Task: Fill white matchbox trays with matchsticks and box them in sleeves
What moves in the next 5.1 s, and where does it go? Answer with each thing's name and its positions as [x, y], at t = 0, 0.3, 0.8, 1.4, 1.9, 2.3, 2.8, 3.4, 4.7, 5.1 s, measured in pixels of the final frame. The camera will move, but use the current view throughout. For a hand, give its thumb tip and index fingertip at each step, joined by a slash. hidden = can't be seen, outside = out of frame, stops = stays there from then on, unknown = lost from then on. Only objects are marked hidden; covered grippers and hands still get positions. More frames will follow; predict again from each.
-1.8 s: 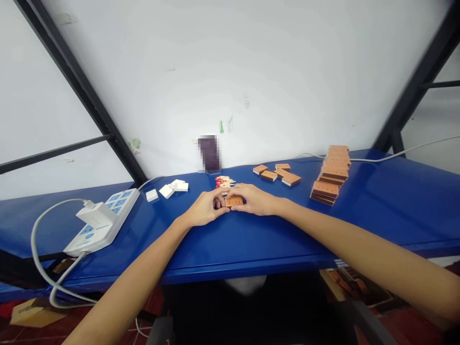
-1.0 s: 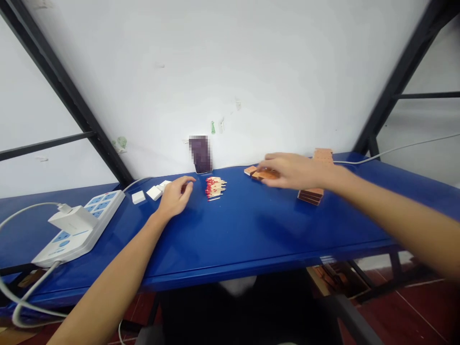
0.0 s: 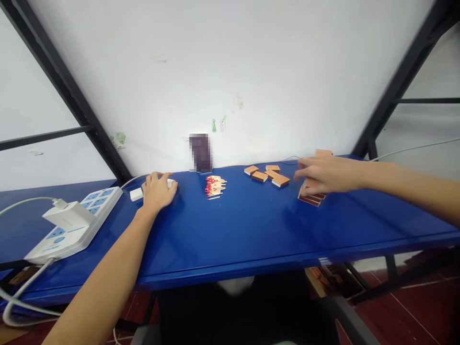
white matchbox tray: hidden hidden [221, 202] [226, 223] [225, 224] [220, 218] stops
left hand: [175, 181]/[173, 175] [180, 187]/[178, 182] [228, 210]/[227, 197] [205, 192]/[204, 196] [207, 189]/[207, 195] [206, 191]/[207, 196] [203, 192]/[205, 195] [209, 199]/[209, 200] [208, 201]/[209, 202] [205, 196]/[205, 198]
right hand: [302, 192]/[298, 183] [266, 176]/[268, 177] [244, 181]/[245, 177] [223, 196]/[222, 197] [227, 219]/[229, 220] [221, 202]/[218, 205] [223, 197]/[214, 196] [225, 196]/[216, 195] [222, 197]/[224, 201] [216, 198]/[220, 198]

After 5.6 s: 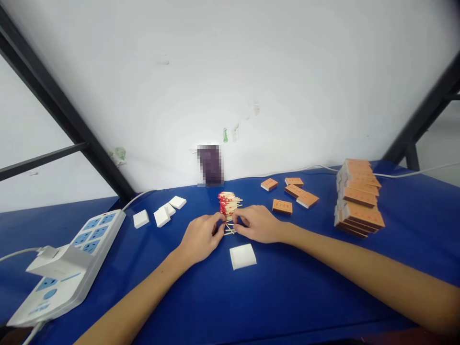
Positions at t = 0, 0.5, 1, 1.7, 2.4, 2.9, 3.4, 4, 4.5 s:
left hand: [223, 226]/[225, 223] [225, 225]/[225, 228] [222, 220]/[225, 221] [220, 225]/[223, 219] [218, 234]/[224, 230] [222, 238]/[225, 233] [228, 228]/[223, 230] [217, 225]/[225, 225] [217, 224]/[225, 225]
right hand: [236, 226]/[237, 226] [238, 223]/[237, 226] [241, 220]/[236, 222] [243, 224]/[237, 224] [242, 230]/[240, 230] [240, 231]/[241, 233] [240, 231]/[236, 231] [239, 231]/[230, 231] [240, 227]/[227, 225]

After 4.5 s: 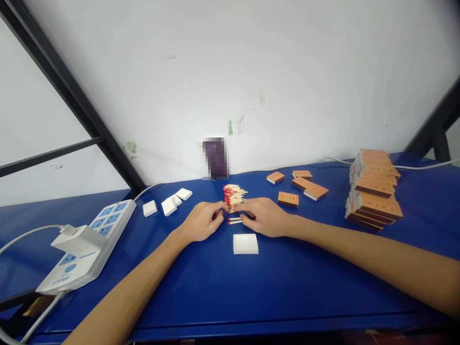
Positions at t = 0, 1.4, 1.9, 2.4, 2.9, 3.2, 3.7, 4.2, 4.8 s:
left hand: [221, 213]/[228, 215] [221, 214]/[229, 213] [221, 214]/[232, 211] [221, 214]/[230, 212] [221, 213]/[231, 211] [221, 215]/[228, 214] [221, 214]/[228, 214] [224, 216]/[238, 208] [224, 217]/[238, 206]
right hand: [243, 216]/[231, 214] [241, 216]/[236, 220] [242, 213]/[234, 213] [242, 214]/[234, 214] [243, 216]/[236, 217] [243, 216]/[237, 219] [248, 206]/[245, 204] [246, 206]/[245, 207] [243, 204]/[246, 206]

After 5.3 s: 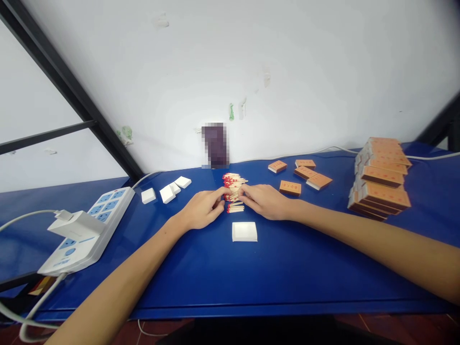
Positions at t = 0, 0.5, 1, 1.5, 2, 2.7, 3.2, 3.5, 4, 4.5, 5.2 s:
left hand: [223, 203]/[233, 196] [222, 202]/[233, 199] [222, 204]/[237, 203] [222, 205]/[237, 201] [221, 207]/[230, 205] [230, 212]/[230, 208] [233, 211]/[228, 209] [232, 210]/[228, 210] [234, 213]/[228, 209] stops
right hand: [240, 197]/[242, 200] [242, 194]/[243, 197] [243, 193]/[244, 196] [242, 198]/[243, 201] [239, 205]/[242, 208] [241, 203]/[241, 206] [241, 205]/[242, 209] [240, 210]/[238, 211] [241, 209]/[243, 212] stops

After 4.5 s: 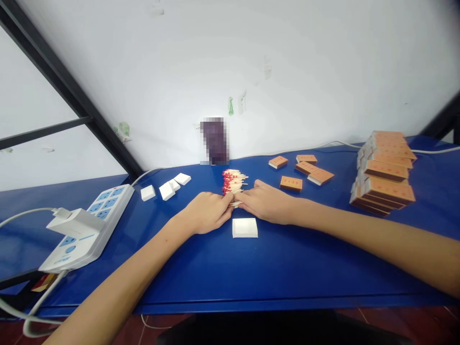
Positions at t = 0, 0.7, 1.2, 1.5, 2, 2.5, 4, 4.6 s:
bunch of red-tipped matchsticks: [236, 203] [239, 203] [241, 207] [244, 226] [243, 231] [243, 228] stops
left hand: [233, 209]/[227, 206] [235, 209]/[230, 204] [238, 213]/[230, 213] [241, 232]/[232, 235] [238, 240]/[236, 235] [243, 234]/[240, 228] [227, 195]/[225, 200] [222, 199]/[225, 200]
right hand: [240, 205]/[241, 206] [240, 207]/[243, 206] [243, 209]/[251, 212] [248, 228]/[267, 232] [251, 229]/[263, 239] [251, 224]/[267, 233] [247, 195]/[245, 197] [246, 198]/[244, 199]

